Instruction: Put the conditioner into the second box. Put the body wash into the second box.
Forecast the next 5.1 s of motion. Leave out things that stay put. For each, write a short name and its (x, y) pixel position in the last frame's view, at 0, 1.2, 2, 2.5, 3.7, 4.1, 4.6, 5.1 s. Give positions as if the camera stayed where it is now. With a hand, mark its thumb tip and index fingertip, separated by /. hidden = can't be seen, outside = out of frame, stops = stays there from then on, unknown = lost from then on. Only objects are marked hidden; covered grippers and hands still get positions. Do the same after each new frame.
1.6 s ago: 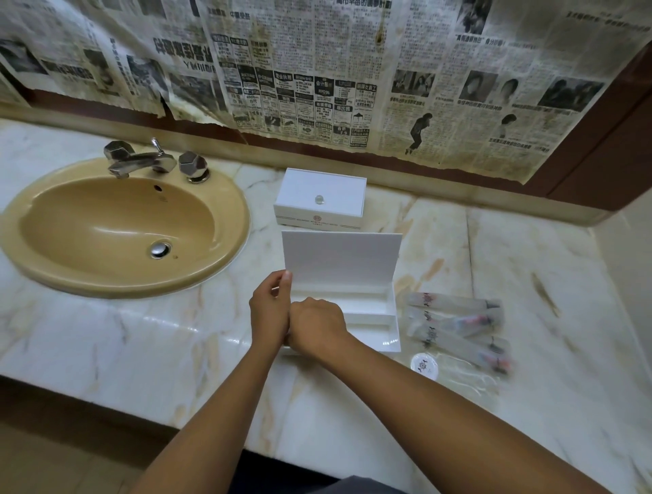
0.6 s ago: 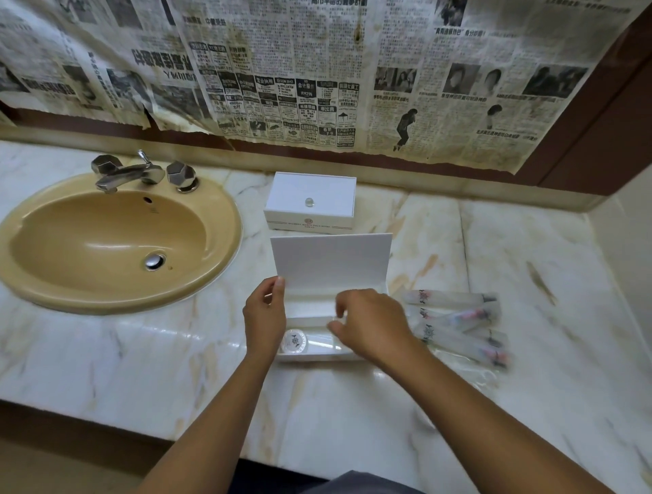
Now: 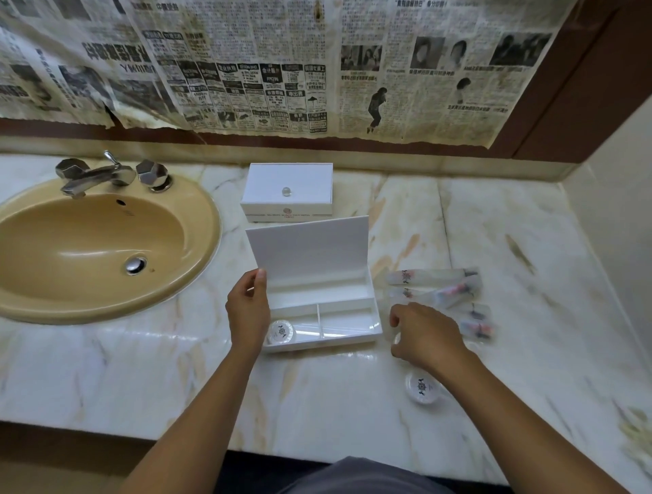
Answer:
round white-lidded toiletry capsule: hidden hidden hidden hidden (387, 352) (385, 352) (392, 312) (330, 322)
right hand: (398, 338)/(392, 321) (272, 327)/(281, 334) (290, 313)/(292, 309) (391, 337)/(389, 326) (388, 312)/(385, 307) (389, 355)/(387, 331) (385, 320)/(401, 314) (269, 322)/(282, 309)

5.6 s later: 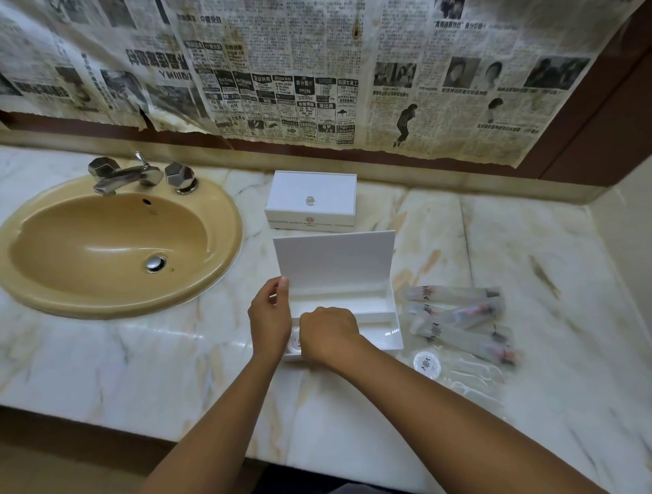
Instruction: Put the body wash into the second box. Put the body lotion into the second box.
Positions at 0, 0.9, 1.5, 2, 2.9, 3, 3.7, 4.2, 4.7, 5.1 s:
round white-lidded toiletry capsule: hidden hidden (419, 364) (375, 324) (295, 334) stops
right hand: (310, 333)/(307, 325) (374, 343)/(378, 338) (429, 366)/(419, 341) (364, 326)/(380, 318) (292, 331)/(302, 328) (288, 333)/(296, 330) (410, 335)/(413, 340) (425, 363)/(414, 343) (405, 317)/(406, 309) (417, 345)/(415, 336)

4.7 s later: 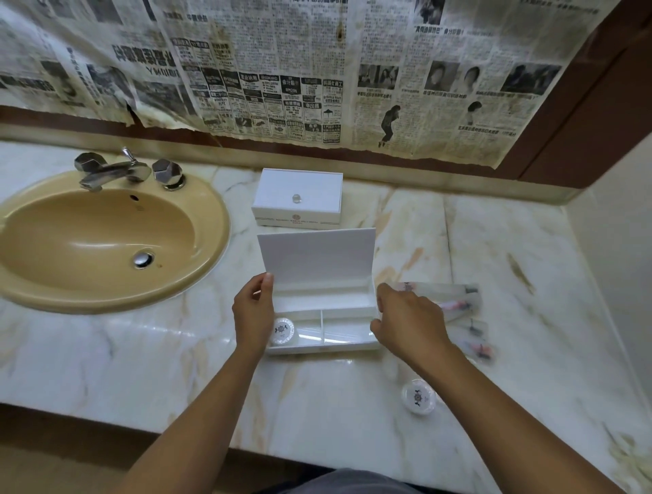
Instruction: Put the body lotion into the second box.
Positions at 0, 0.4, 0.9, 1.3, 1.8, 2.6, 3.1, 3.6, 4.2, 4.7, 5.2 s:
round white-lidded toiletry capsule: hidden hidden (393, 358) (345, 314) (281, 327) stops
round white-lidded toiletry capsule: (418, 396) (418, 396) (418, 396) (418, 396) hidden hidden hidden hidden hidden (316, 325) hidden
right hand: (384, 311)/(385, 304) (396, 338)/(395, 330) (388, 359)/(391, 340) (330, 314)/(344, 295) (271, 334)/(291, 329) (324, 338)/(329, 334) (413, 396)/(391, 368) (403, 383)/(385, 367) (407, 416)/(387, 387) (309, 326)/(314, 309) (305, 321)/(300, 310)

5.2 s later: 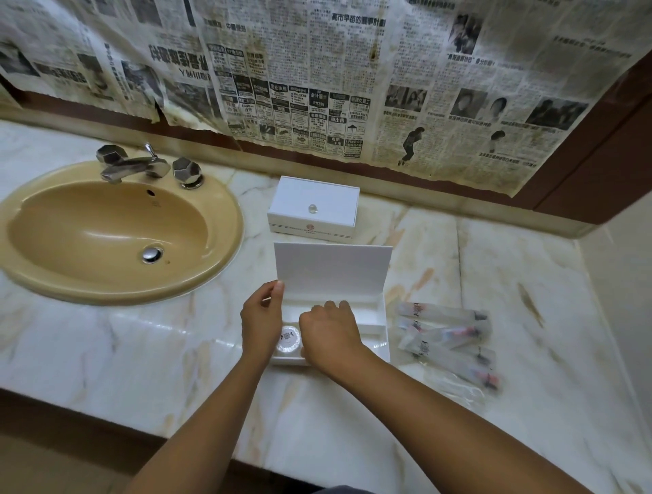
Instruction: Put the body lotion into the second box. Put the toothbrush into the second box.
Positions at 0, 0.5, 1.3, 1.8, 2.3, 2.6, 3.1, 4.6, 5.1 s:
round white-lidded toiletry capsule: hidden hidden hidden (387, 381) (346, 335) (310, 341) hidden (317, 348) (317, 348)
right hand: (313, 333)/(309, 322) (312, 333)/(305, 324) (368, 372)/(382, 311) (391, 375)/(383, 319) (340, 339)/(335, 322) (309, 344)/(312, 339) (305, 339)/(317, 341) (362, 359)/(377, 326) (389, 386)/(380, 338)

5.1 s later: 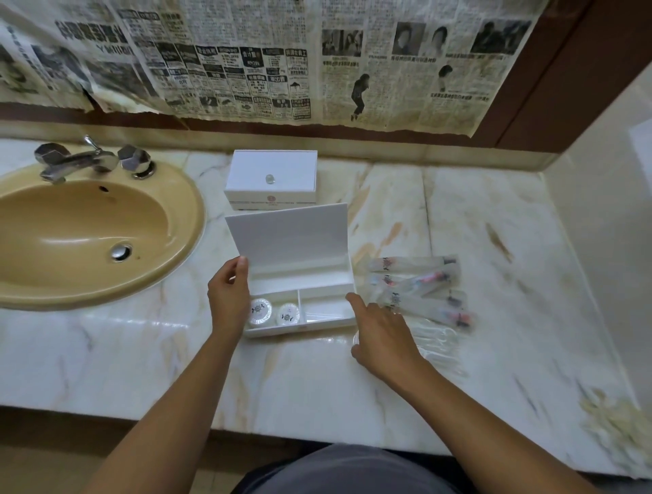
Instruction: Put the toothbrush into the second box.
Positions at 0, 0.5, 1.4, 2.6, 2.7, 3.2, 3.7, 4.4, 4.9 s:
round white-lidded toiletry capsule: (358, 339) (331, 311) (282, 313) (286, 313) (286, 313) (286, 313) (286, 313) hidden hidden
round white-lidded toiletry capsule: hidden hidden hidden (359, 337) (359, 337) (362, 333) (299, 311) (278, 311) (282, 311)
right hand: (362, 339)/(349, 296) (324, 312)/(318, 292) (295, 299)/(294, 302) (340, 333)/(353, 293) (346, 339)/(354, 289) (361, 333)/(353, 289) (297, 313)/(298, 303) (285, 298)/(282, 298) (291, 304)/(286, 302)

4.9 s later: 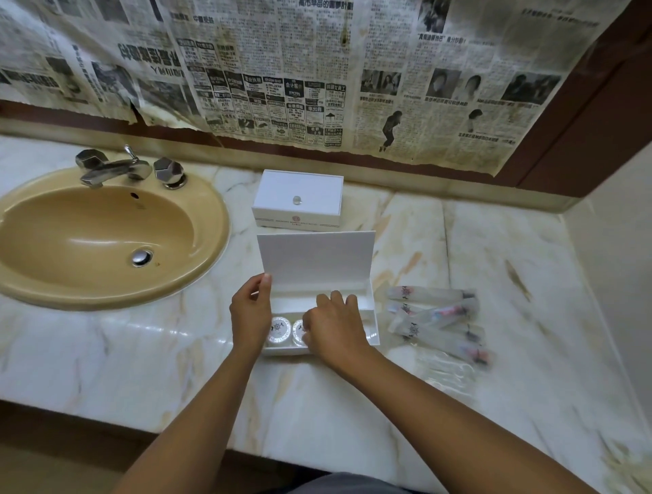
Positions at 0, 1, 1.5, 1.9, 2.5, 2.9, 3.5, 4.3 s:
round white-lidded toiletry capsule: hidden (378, 370) (379, 359) (336, 331) (301, 329) (305, 332) stops
round white-lidded toiletry capsule: hidden hidden hidden hidden hidden hidden (383, 373) (372, 350)
right hand: (311, 325)/(306, 323) (374, 368)/(377, 313) (378, 365)/(371, 326) (321, 335)/(327, 322) (293, 325)/(312, 339) (304, 334)/(316, 339) (361, 375)/(383, 317) (364, 359)/(371, 356)

